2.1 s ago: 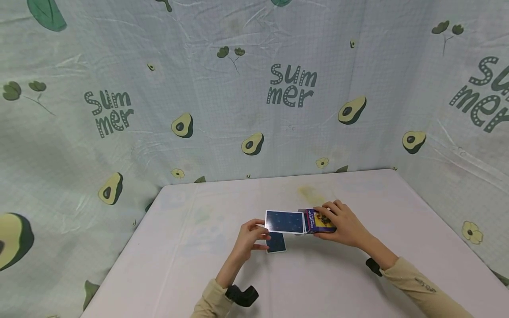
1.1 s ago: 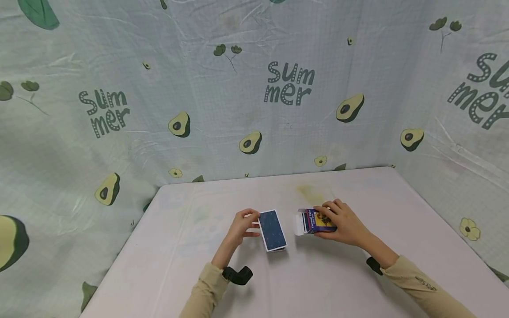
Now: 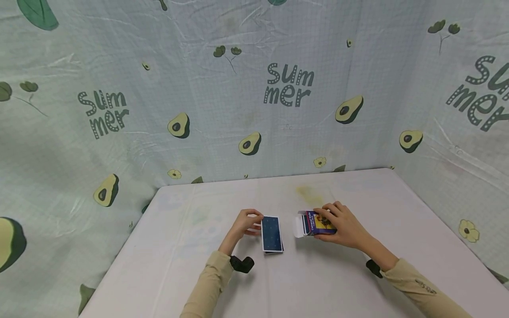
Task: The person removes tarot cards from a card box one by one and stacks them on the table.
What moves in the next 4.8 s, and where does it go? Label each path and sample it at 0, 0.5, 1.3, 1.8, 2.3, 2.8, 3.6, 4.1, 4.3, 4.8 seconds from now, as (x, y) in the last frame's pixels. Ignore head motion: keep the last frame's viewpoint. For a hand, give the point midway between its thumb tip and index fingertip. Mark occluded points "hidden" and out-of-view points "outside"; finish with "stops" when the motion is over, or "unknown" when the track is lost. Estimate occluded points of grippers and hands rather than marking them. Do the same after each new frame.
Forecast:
purple and yellow tarot card box: (321, 223) (320, 223) (320, 223) (320, 224) (319, 224) (317, 224) (314, 227) (313, 228) stops
left hand: (260, 217) (260, 220) (260, 222) (258, 223) (260, 222) (273, 222) (285, 227) (289, 229) stops
right hand: (312, 225) (311, 225) (310, 226) (310, 226) (310, 226) (308, 227) (303, 229) (302, 231) stops

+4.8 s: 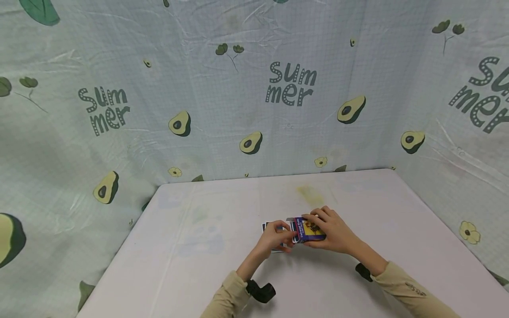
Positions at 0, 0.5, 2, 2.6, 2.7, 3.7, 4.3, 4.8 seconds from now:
left hand: (291, 232) (288, 234) (281, 233) (277, 233) (276, 233) (272, 232) (267, 231) (265, 229)

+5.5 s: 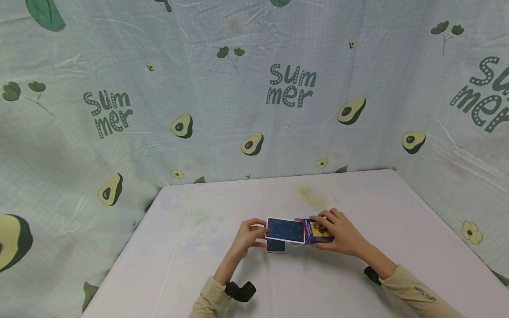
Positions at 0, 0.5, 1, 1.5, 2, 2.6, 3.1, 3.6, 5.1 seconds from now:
blue-backed tarot card: (285, 231) (280, 228) (277, 228) (274, 227) (271, 228) (270, 232) (274, 236) (275, 236) (278, 236)
left hand: (264, 227) (260, 221) (258, 215) (258, 214) (256, 214) (259, 216) (265, 217) stops

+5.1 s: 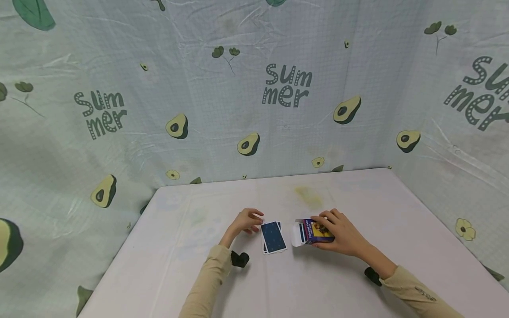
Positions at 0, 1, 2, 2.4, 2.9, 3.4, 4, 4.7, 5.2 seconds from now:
left hand: (259, 219) (265, 224) (288, 230) (291, 229) (293, 229) (293, 232) (291, 233) (288, 233) (282, 233)

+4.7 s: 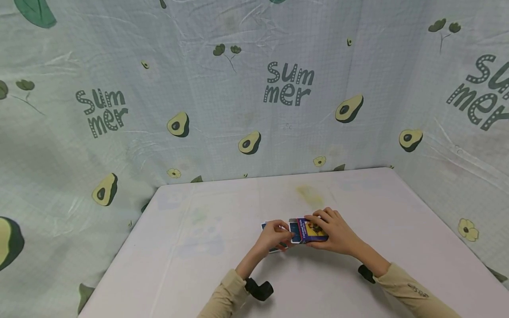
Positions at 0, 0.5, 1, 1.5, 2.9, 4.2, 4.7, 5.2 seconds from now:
blue-backed tarot card: (294, 231) (292, 232) (289, 232) (287, 231) (282, 228) (274, 223) (270, 221) (268, 228)
left hand: (289, 234) (282, 233) (276, 232) (270, 231) (260, 226) (255, 214) stops

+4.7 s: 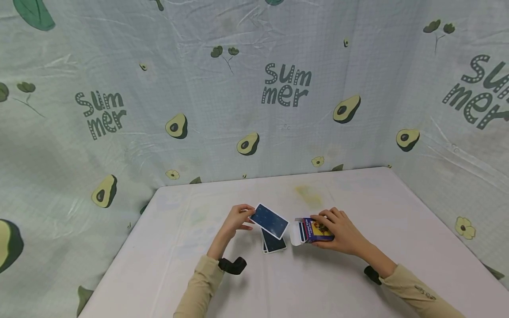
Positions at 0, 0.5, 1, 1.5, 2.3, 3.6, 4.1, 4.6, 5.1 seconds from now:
blue-backed tarot card: (269, 221) (266, 228) (267, 232) (270, 235) (272, 238) stops
left hand: (252, 211) (254, 213) (257, 216) (261, 217) (258, 217) (257, 222) (265, 230) (277, 233) (287, 233)

